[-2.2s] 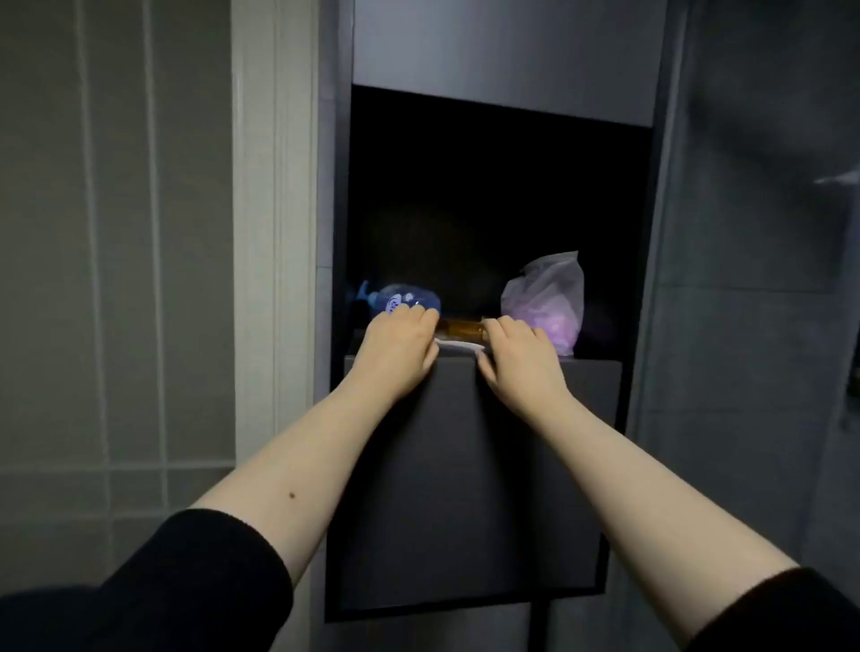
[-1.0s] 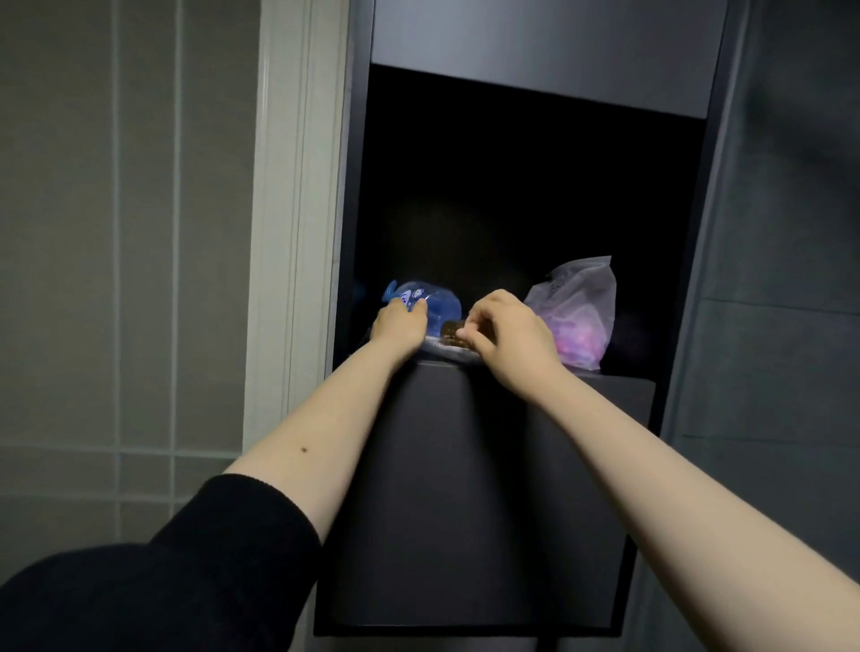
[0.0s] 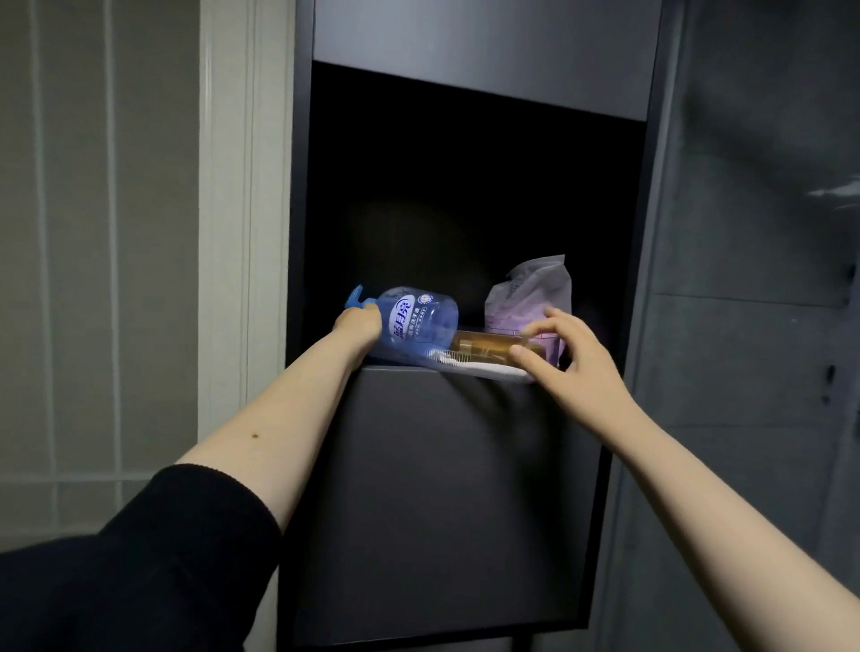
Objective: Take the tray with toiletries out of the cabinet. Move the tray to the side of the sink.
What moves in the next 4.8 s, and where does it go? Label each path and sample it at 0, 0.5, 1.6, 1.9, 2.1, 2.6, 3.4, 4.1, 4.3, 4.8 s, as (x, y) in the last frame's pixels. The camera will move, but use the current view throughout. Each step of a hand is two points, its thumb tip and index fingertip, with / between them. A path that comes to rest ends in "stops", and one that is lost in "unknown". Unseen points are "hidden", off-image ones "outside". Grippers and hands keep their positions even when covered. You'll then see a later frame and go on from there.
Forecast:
clear plastic tray: (457, 355) (458, 352) (463, 305) (448, 309) (391, 330) (181, 354) outside hidden hidden hidden
blue pump soap bottle: (414, 321) (411, 323) (393, 268) (349, 257) (282, 262) (35, 268) outside hidden hidden hidden
amber bottle with gold cap: (492, 348) (493, 348) (529, 307) (511, 310) (469, 324) (281, 347) outside hidden hidden hidden
left hand: (372, 304)/(363, 292) (368, 307)/(362, 304) (323, 251)/(330, 272) (270, 233)/(277, 268) (205, 243)/(202, 278) outside unknown
right hand: (511, 353)/(519, 337) (471, 351)/(568, 322) (502, 294)/(586, 271) (496, 305)/(588, 262) (443, 337)/(558, 273) (192, 385)/(424, 280) outside/(117, 278) unknown

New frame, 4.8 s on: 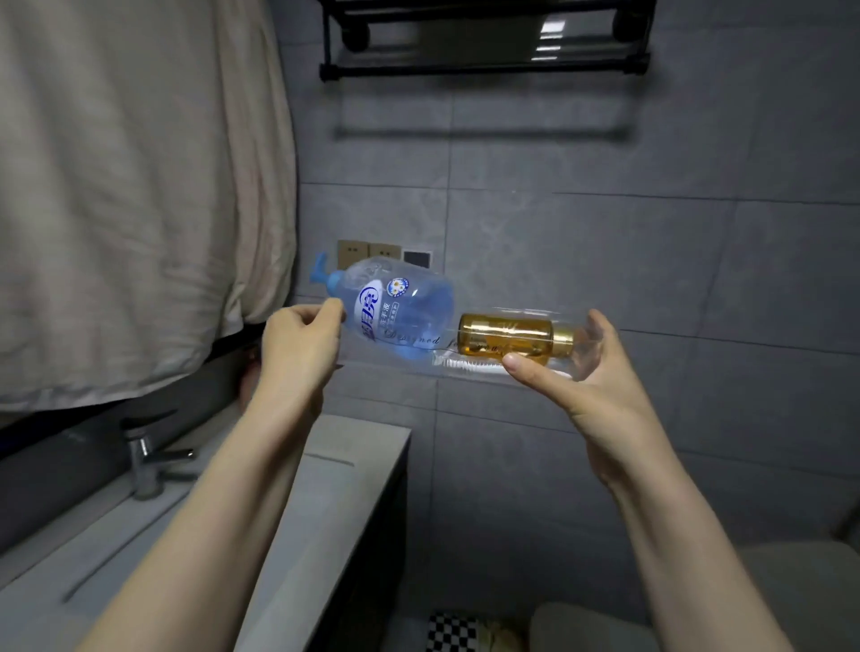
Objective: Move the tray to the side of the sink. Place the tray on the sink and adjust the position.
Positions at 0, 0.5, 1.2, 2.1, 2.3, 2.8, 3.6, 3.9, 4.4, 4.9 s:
clear plastic tray: (460, 344) (330, 387) (242, 513) outside outside outside outside outside outside outside
blue pump soap bottle: (395, 307) (263, 364) (160, 516) outside outside outside outside outside stops
amber bottle with gold cap: (509, 336) (367, 368) (274, 476) (239, 627) (238, 648) (225, 646) (219, 651) outside outside outside
left hand: (340, 304)/(346, 315) (214, 382)/(219, 388) (98, 572)/(102, 561) outside outside outside outside outside outside outside
right hand: (508, 369)/(585, 294) (369, 408)/(417, 329) (292, 522)/(305, 434) outside/(261, 593) outside/(264, 608) outside/(260, 598) outside/(219, 622) (244, 650)/(226, 627) outside/(212, 641) outside/(152, 644)

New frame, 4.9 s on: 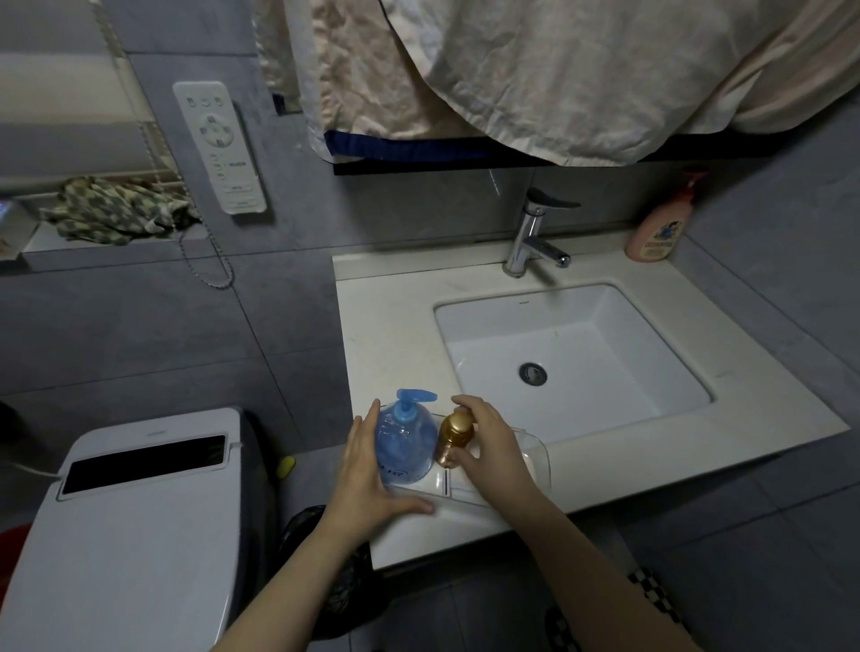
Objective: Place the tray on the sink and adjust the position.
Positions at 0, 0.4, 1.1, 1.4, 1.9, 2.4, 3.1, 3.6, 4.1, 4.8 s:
clear plastic tray: (454, 470) (453, 469) (446, 426) (435, 401) (429, 385) (421, 363) (411, 319) (405, 296) (403, 287) (402, 282)
blue pump soap bottle: (404, 440) (404, 439) (393, 417) (381, 395) (375, 377) (371, 354) (366, 310) (364, 290) (363, 278) (363, 270)
amber bottle with gold cap: (454, 436) (454, 436) (438, 405) (422, 381) (417, 365) (409, 341) (400, 299) (397, 279) (395, 267) (395, 262)
left hand: (444, 510)/(382, 397) (437, 500)/(381, 409) (439, 462)/(366, 399) (424, 436)/(349, 380) (418, 414)/(345, 363) (409, 384)/(340, 337) (400, 335)/(335, 294) (400, 313)/(333, 275) (396, 299)/(329, 266) (394, 294)/(327, 258)
right hand: (458, 453)/(452, 402) (451, 450)/(459, 401) (463, 479)/(465, 429) (483, 484)/(461, 419) (466, 446)/(451, 390) (456, 417)/(443, 364) (447, 366)/(429, 322) (437, 338)/(423, 300) (433, 323)/(419, 288) (434, 318)/(417, 282)

